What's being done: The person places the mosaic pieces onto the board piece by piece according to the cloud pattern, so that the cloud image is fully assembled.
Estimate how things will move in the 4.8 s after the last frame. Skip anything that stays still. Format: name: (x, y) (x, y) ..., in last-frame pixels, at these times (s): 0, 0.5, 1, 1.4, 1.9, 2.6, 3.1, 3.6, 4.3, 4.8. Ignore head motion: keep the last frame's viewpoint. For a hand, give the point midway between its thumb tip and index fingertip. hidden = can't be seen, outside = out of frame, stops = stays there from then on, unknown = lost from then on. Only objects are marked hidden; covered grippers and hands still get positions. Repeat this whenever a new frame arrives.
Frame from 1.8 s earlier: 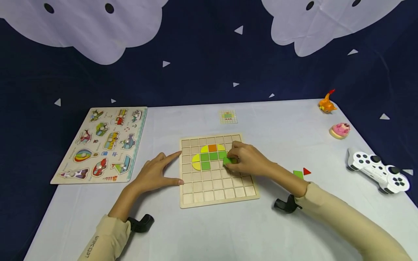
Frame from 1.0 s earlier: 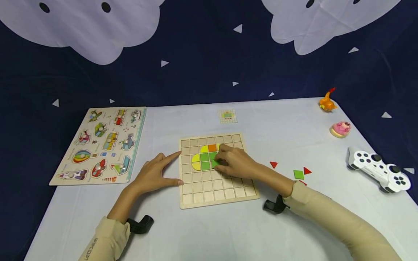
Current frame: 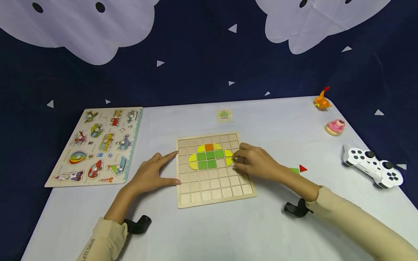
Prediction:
green square mosaic tile: (295, 171) (295, 171) (295, 171) (295, 170) (281, 166) (253, 164) (234, 164) (224, 163) (221, 163) (221, 163)
right hand: (234, 163) (267, 166) (291, 173) (294, 173) (281, 169) (253, 165) (235, 166) (224, 165) (221, 165) (246, 154)

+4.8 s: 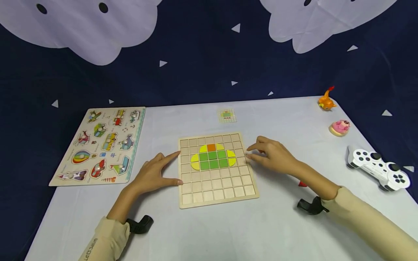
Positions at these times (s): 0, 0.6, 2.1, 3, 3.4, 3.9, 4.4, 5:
red triangle mosaic tile: (273, 164) (273, 164) (272, 163) (250, 162) (225, 168) (208, 174) stops
right hand: (248, 155) (275, 165) (272, 164) (251, 165) (224, 171) (208, 177) stops

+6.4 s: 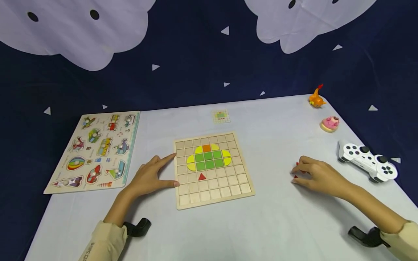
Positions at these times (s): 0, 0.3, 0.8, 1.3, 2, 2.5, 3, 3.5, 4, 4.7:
red triangle mosaic tile: (296, 177) (296, 179) (292, 177) (266, 173) (231, 172) (215, 173) (211, 175) stops
right hand: (293, 179) (298, 181) (294, 180) (268, 175) (232, 174) (216, 176) (212, 176) (225, 172) (280, 165) (300, 168)

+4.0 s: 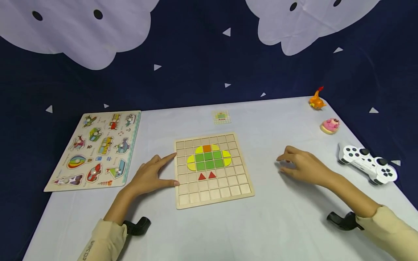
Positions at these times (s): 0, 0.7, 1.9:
red triangle mosaic tile: (298, 167) (297, 168) (241, 168)
right hand: (280, 166) (300, 169) (244, 170)

